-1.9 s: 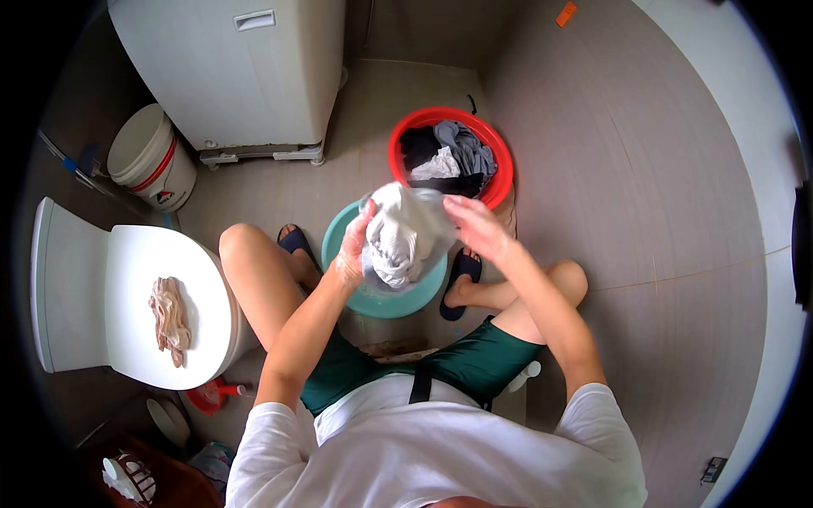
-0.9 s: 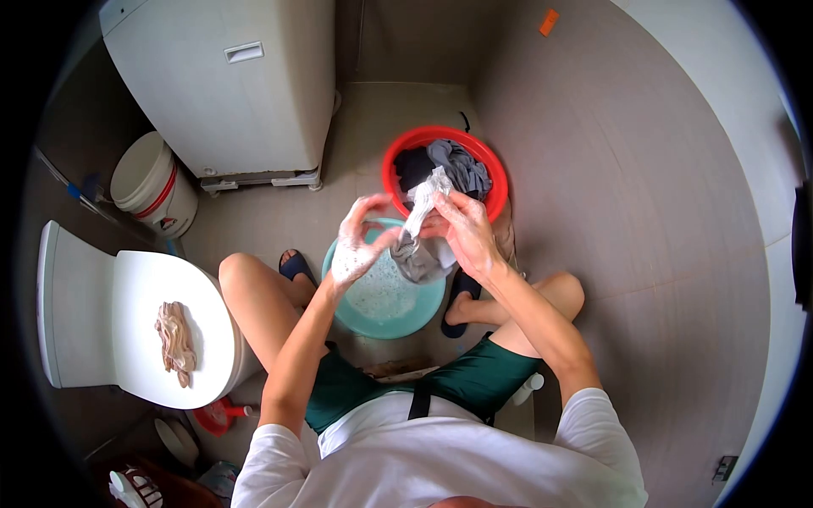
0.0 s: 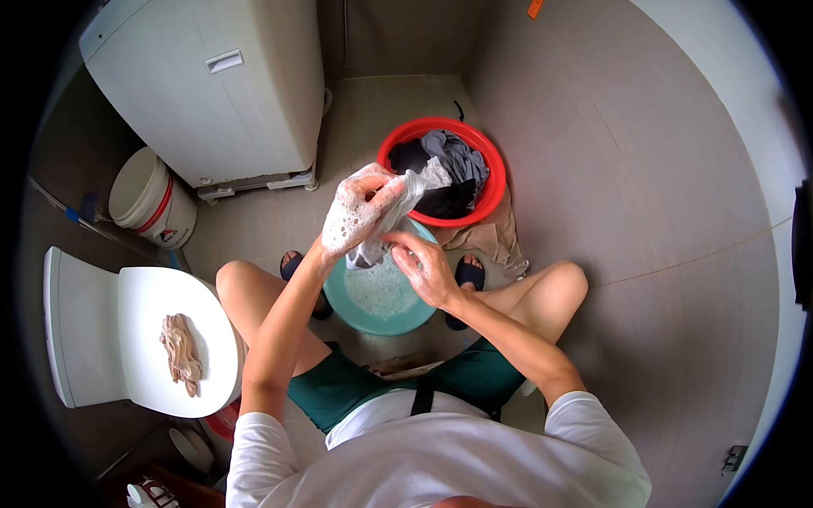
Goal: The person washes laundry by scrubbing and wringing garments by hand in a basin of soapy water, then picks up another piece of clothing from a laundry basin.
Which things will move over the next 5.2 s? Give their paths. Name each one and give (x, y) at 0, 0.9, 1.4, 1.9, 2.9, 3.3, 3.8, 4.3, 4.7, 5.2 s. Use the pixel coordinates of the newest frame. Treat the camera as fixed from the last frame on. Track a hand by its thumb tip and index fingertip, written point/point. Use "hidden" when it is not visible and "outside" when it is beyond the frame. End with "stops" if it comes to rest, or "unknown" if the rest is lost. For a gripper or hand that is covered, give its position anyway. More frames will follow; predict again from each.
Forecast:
white ribbed garment: (386, 216) (374, 226) (366, 266) (380, 226) (382, 225) (383, 243) (366, 238) (369, 247) (394, 218) (376, 217)
left hand: (399, 186)/(397, 192) (330, 202)/(340, 190) (340, 233)/(359, 222) (346, 238)/(339, 238) (393, 200)/(394, 198) (390, 214)/(390, 212) (316, 221)/(324, 208) (299, 226)/(309, 219) (369, 189)/(385, 181) (304, 184)/(319, 174)
right hand: (398, 246)/(389, 240) (435, 208)/(400, 211) (387, 244)/(375, 255) (413, 212)/(409, 205) (400, 231)/(406, 223) (386, 272)/(390, 262) (438, 222)/(425, 223) (448, 205)/(430, 210) (403, 244)/(402, 227) (437, 222)/(423, 216)

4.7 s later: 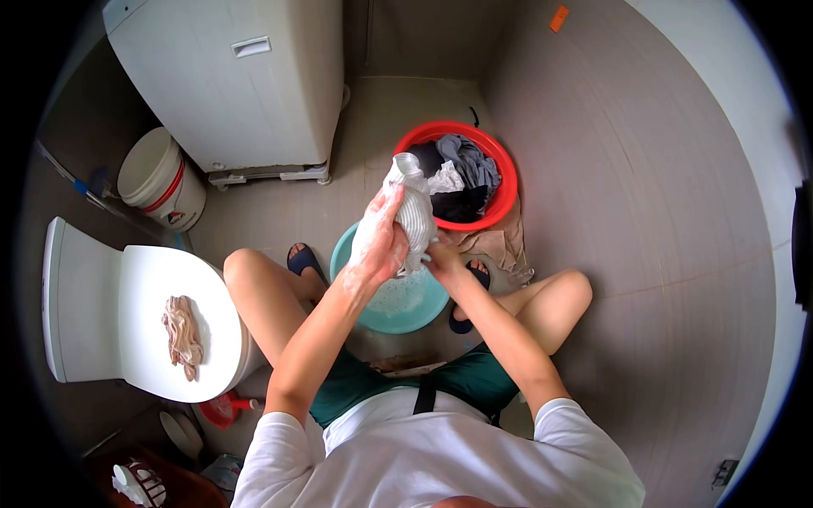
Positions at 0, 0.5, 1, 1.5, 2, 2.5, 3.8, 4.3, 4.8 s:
white ribbed garment: (412, 216) (394, 214) (383, 227) (411, 204) (426, 205) (418, 206) (394, 253) (407, 269) (408, 278)
left hand: (394, 184)/(410, 177) (329, 174)/(343, 166) (341, 190)/(351, 189) (380, 177)/(388, 179) (347, 139)/(354, 140) (374, 118)/(379, 132) (374, 236)/(396, 237) (393, 251)/(405, 255) (378, 249)/(394, 252)
right hand: (417, 243)/(416, 226) (452, 223)/(439, 217) (436, 218)/(446, 198) (403, 220)/(430, 208) (478, 170)/(464, 166) (483, 179)/(479, 169) (427, 254)/(420, 256) (431, 243)/(425, 238) (410, 294)/(413, 277)

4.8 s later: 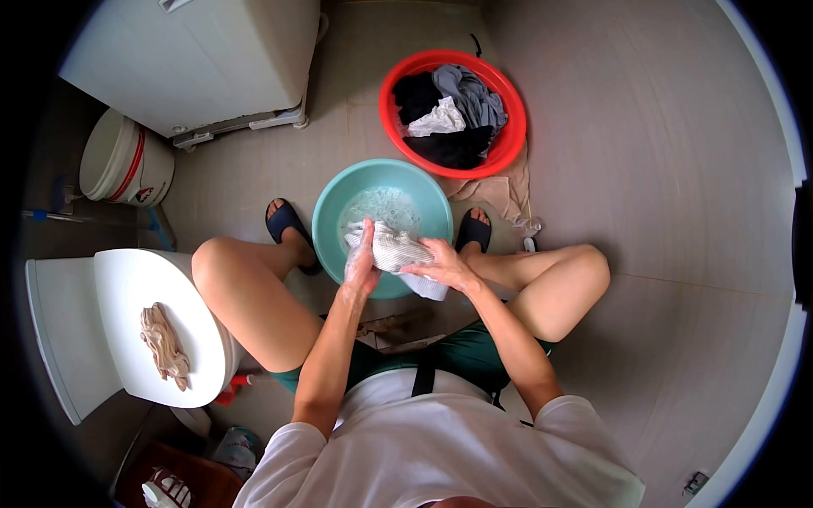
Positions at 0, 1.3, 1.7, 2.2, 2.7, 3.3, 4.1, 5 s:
white ribbed garment: (401, 253) (384, 252) (389, 250) (368, 251) (392, 256) (369, 257) (406, 231) (374, 252)
left hand: (365, 219)/(385, 219) (378, 232)/(386, 222) (378, 230)/(391, 224) (371, 231)/(387, 229) (377, 233)/(394, 226) (364, 231)/(385, 223) (386, 233)/(385, 210) (369, 220)/(384, 223)
right hand: (405, 275)/(408, 250) (379, 245)/(386, 242) (382, 237)/(390, 238) (370, 262)/(376, 259) (377, 234)/(385, 234) (373, 241)/(384, 245) (444, 211)/(433, 199) (372, 260)/(381, 253)

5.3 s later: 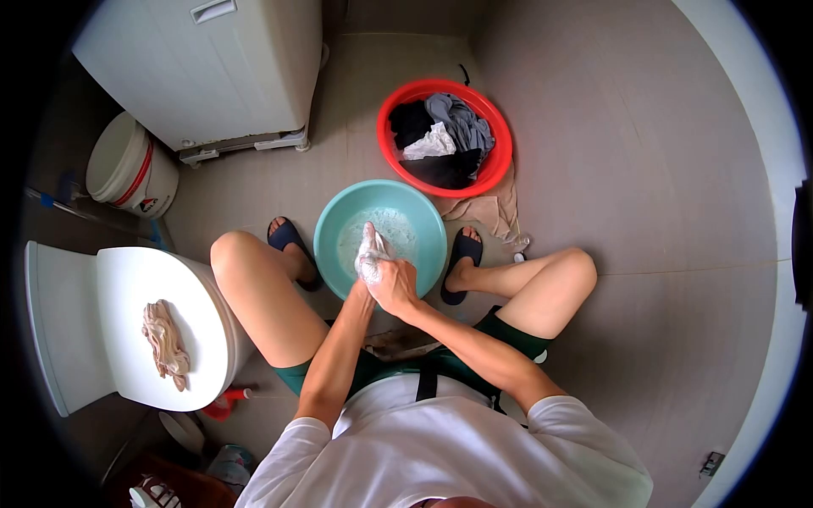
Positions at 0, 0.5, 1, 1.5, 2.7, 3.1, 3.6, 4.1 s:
white ribbed garment: (373, 255) (402, 260) (373, 254) (391, 252) (381, 245) (396, 244) (416, 211) (412, 255)
left hand: (380, 231)/(393, 230) (380, 237)/(393, 235) (375, 235)/(387, 235) (383, 232)/(397, 230) (373, 226)/(389, 221) (357, 209)/(381, 211) (340, 210)/(349, 203) (372, 218)/(396, 209)
right hand: (375, 260)/(384, 255) (390, 233)/(396, 232) (375, 248)/(380, 237) (387, 230)/(392, 224) (378, 231)/(384, 231) (410, 200)/(407, 202) (487, 185)/(466, 174) (417, 207)/(394, 212)

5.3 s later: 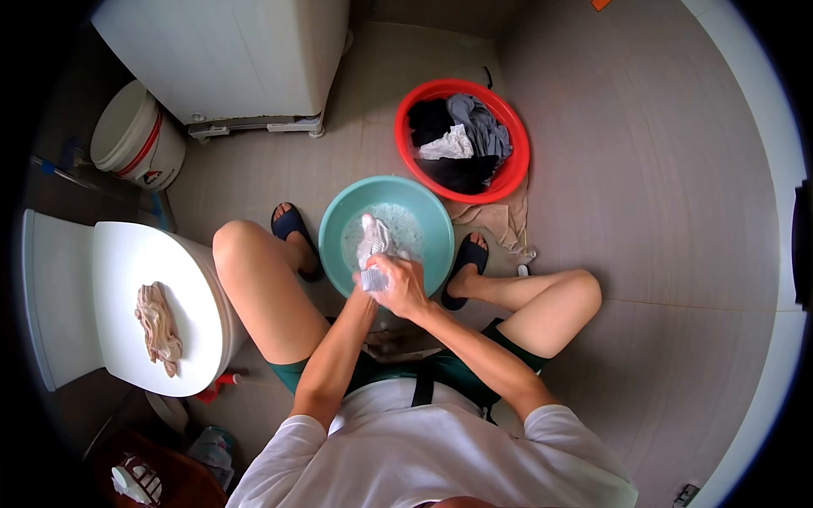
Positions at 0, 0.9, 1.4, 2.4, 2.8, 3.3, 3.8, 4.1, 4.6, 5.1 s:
white ribbed garment: (376, 254) (378, 255) (397, 259) (394, 259) (378, 254) (405, 261) (420, 249) (405, 258) (409, 256) (391, 261)
left hand: (372, 224)/(384, 231) (378, 233)/(389, 239) (390, 238)/(400, 241) (393, 236)/(402, 241) (383, 236)/(394, 240) (395, 239)/(409, 244) (357, 217)/(389, 212) (356, 215)/(386, 218) (362, 214)/(380, 222) (335, 208)/(351, 218)
right hand: (374, 265)/(382, 251) (379, 254)/(384, 242) (392, 232)/(397, 230) (392, 241)/(401, 235) (385, 254)/(391, 243) (407, 229)/(413, 231) (470, 227)/(455, 228) (432, 260)/(430, 264) (438, 259)/(442, 255) (412, 281)/(419, 240)

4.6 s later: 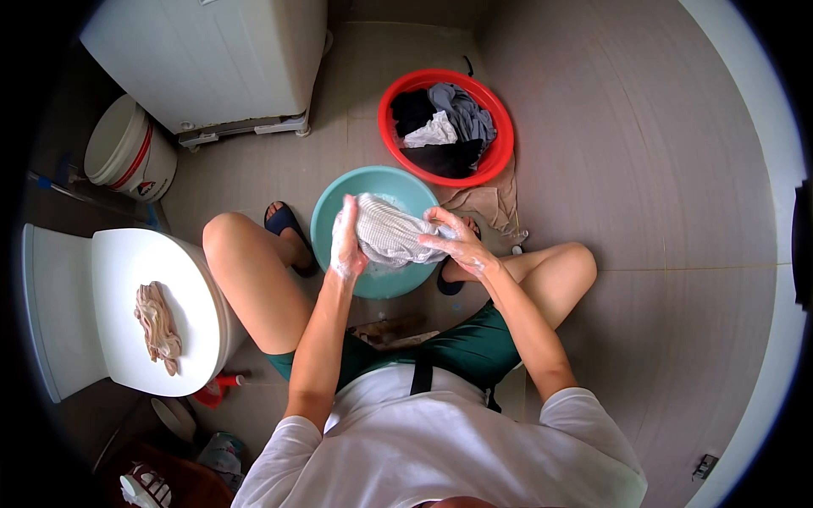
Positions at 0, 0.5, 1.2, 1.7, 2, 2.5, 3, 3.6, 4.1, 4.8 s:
white ribbed garment: (394, 232) (377, 240) (404, 223) (396, 235) (396, 221) (378, 238) (377, 237) (364, 238) (376, 236) (382, 234)
left hand: (346, 195)/(363, 202) (320, 193)/(335, 200) (375, 208)/(385, 203) (355, 198)/(373, 202) (362, 206)/(370, 200) (377, 219)/(392, 217) (370, 215)/(381, 221) (370, 212)/(384, 210) (368, 220)/(379, 218) (364, 211)/(380, 209)
right hand: (422, 233)/(426, 229) (399, 258)/(404, 219) (419, 212)/(416, 197) (405, 225)/(399, 213) (403, 209)/(401, 198) (372, 224)/(381, 230) (375, 212)/(382, 214) (363, 221)/(370, 222) (371, 211)/(376, 214) (382, 195)/(383, 202)

